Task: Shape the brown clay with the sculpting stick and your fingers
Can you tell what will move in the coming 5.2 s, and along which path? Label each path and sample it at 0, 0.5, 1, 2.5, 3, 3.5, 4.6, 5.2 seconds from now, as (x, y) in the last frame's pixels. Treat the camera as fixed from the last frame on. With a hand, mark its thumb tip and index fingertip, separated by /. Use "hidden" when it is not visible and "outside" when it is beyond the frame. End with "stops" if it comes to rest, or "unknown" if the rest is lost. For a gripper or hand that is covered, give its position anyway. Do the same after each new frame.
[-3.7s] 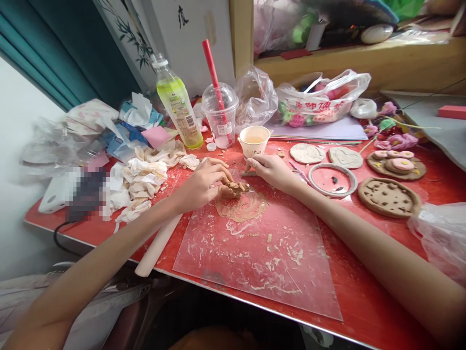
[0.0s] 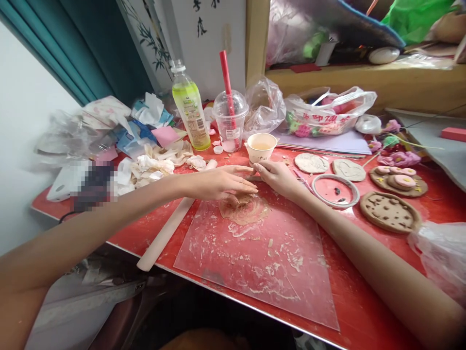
left hand: (238, 195)/(260, 196) (234, 191)/(255, 197) (235, 197)/(253, 198) (233, 193)/(247, 194) (239, 193)/(248, 194) (239, 189)/(238, 192) (226, 188)/(238, 192) (242, 201)/(253, 196)
right hand: (256, 165)/(254, 176) (255, 166)/(252, 176) (254, 166)/(254, 177) (261, 181)/(254, 176) (273, 177)/(270, 175) (241, 200)/(245, 180) (242, 201)/(242, 187) (247, 194)/(261, 161)

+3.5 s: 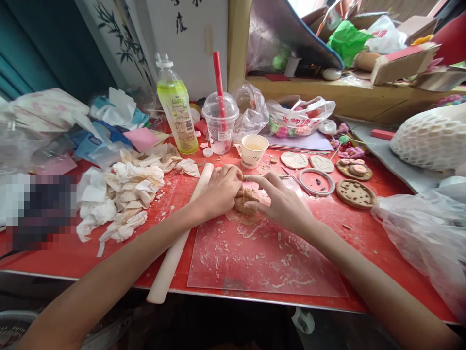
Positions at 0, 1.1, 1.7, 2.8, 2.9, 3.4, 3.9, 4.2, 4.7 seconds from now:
left hand: (240, 190)/(239, 193) (227, 191)/(238, 194) (246, 201)/(254, 195) (249, 205)/(251, 185) (252, 207)/(252, 195) (246, 197)/(249, 197) (247, 192)/(248, 197) (246, 206)/(258, 186) (247, 198)/(249, 197)
right hand: (247, 200)/(246, 181) (247, 201)/(244, 188) (256, 193)/(263, 161) (268, 182)/(266, 198) (271, 181)/(273, 202) (269, 183)/(277, 206) (268, 181)/(275, 203) (260, 185)/(263, 197) (256, 192)/(259, 204)

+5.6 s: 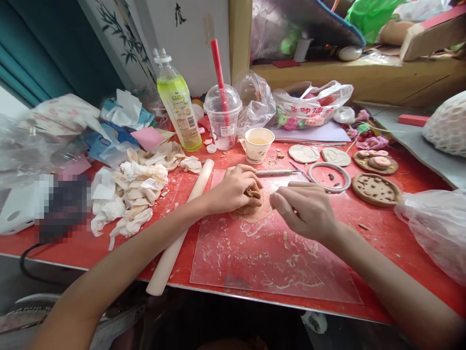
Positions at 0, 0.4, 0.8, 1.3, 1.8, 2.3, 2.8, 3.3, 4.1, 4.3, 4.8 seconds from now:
left hand: (260, 200)/(258, 200) (268, 195)/(262, 197) (262, 189)/(260, 188) (247, 201)/(247, 195) (241, 163)/(240, 144) (234, 152)/(235, 140) (235, 156)/(238, 142) (245, 171)/(248, 166) (247, 180)/(247, 183) stops
right hand: (271, 195)/(280, 213) (253, 224)/(239, 215) (253, 219)/(248, 210) (269, 184)/(261, 180) (254, 191)/(244, 190) (257, 186)/(253, 186) (248, 186)/(256, 190) (258, 180)/(261, 186) (260, 185)/(265, 192) (259, 183)/(260, 186) (256, 183)/(261, 180)

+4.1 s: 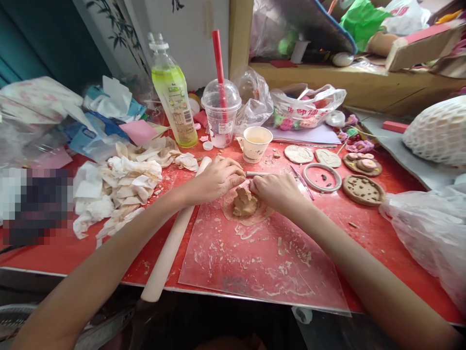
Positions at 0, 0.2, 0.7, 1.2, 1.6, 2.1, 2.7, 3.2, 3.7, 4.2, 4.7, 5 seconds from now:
left hand: (246, 179)/(245, 181) (246, 182)/(246, 183) (247, 180)/(245, 183) (246, 182)/(243, 183) (249, 182)/(243, 185) (249, 180)/(245, 182) (246, 180)/(243, 183) (247, 180)/(241, 182) (245, 177)/(240, 182) (247, 201)/(247, 195) (236, 186)/(236, 192) (247, 200)/(247, 193)
right hand: (258, 184)/(262, 191) (257, 182)/(257, 185) (254, 182)/(258, 179) (260, 170)/(260, 184) (258, 182)/(265, 182) (254, 182)/(247, 180) (256, 186)/(265, 192) (254, 188)/(268, 198) (248, 197)/(252, 196) (249, 197)/(256, 202) (254, 182)/(259, 189) (271, 162)/(261, 184)

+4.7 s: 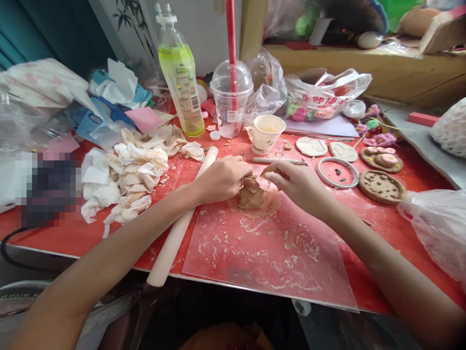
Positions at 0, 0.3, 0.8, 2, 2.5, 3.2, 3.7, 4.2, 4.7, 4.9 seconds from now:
small piece of brown clay: (250, 182) (250, 184) (250, 169) (244, 155) (239, 154) (236, 141) (239, 150) (241, 160) (250, 169) (250, 167)
left hand: (244, 177)/(243, 183) (255, 192)/(255, 185) (255, 170)/(252, 175) (242, 153)/(248, 160) (244, 139)/(249, 149) (250, 153)/(254, 127) (248, 150)/(250, 154) (263, 161)/(256, 164) (260, 162)/(265, 168) (256, 157)/(265, 162)
right hand: (263, 173)/(268, 181) (284, 152)/(271, 175) (283, 151)/(268, 169) (294, 145)/(246, 166) (302, 143)/(254, 151) (302, 143)/(252, 154) (295, 147)/(248, 161) (275, 168)/(267, 177) (268, 170)/(264, 174) (271, 168)/(268, 177)

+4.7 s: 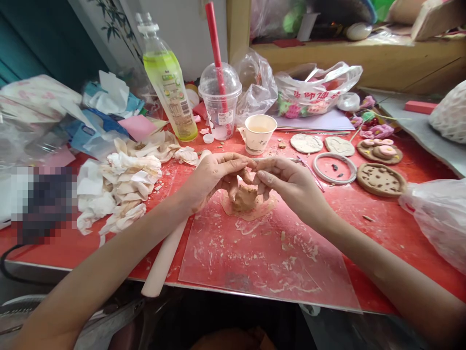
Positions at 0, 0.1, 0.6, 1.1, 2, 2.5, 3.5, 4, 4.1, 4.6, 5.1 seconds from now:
small piece of brown clay: (240, 171) (240, 169) (248, 151) (264, 172) (277, 158) (280, 160) (245, 196) (255, 179) (255, 180) (252, 176) (225, 156)
left hand: (250, 163)/(256, 169) (245, 159)/(255, 164) (243, 156)/(257, 138) unknown
right hand: (258, 171)/(255, 175) (261, 169)/(260, 178) (261, 168)/(251, 168) (264, 166)/(262, 180) (267, 161)/(268, 164) (277, 150)/(281, 172) (243, 193)/(248, 207) (256, 171)/(244, 193) (256, 171)/(248, 195) (279, 149)/(231, 177) (284, 145)/(234, 169)

